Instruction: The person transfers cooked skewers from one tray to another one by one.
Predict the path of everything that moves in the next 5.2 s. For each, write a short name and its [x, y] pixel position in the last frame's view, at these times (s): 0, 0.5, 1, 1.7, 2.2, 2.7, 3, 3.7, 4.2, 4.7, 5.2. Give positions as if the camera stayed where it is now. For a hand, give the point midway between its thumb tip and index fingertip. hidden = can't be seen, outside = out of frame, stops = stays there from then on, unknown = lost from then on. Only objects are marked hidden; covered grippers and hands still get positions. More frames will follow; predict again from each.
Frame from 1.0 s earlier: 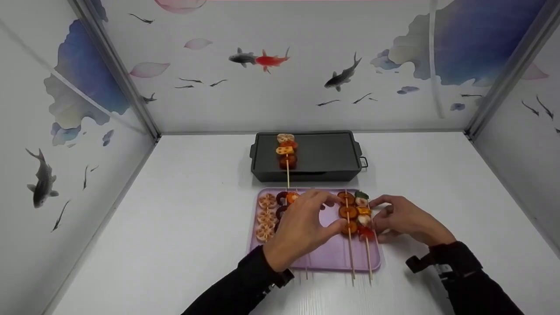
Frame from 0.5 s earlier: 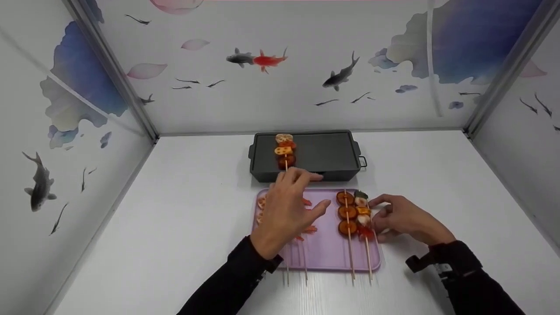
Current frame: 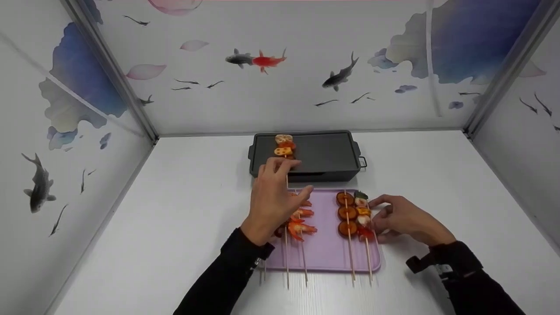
mixed skewer with lotus root and mushroom: [285, 157] [285, 157] [285, 157] [286, 159] [287, 159] [286, 158] [288, 158] [293, 160] [301, 163] [308, 171] [311, 179]
left hand: [310, 177] [298, 174] [293, 174] [292, 179] [293, 180] [293, 181] [295, 181] [299, 186] [307, 195] [313, 207] [316, 218]

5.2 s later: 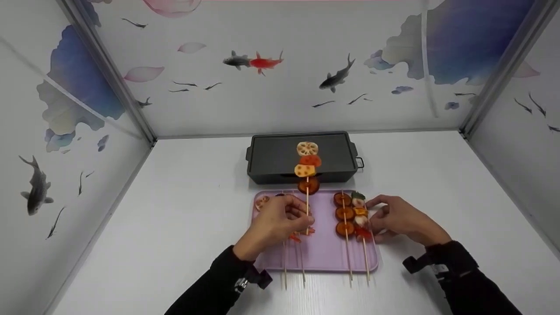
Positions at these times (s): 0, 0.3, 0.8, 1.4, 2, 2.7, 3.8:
mixed skewer with lotus root and mushroom: [308, 179] [311, 187] [317, 198] [319, 207] [320, 217] [323, 223] [324, 226]
left hand: [313, 218] [315, 225] [320, 237] [323, 247] [324, 257] [328, 261] [332, 264]

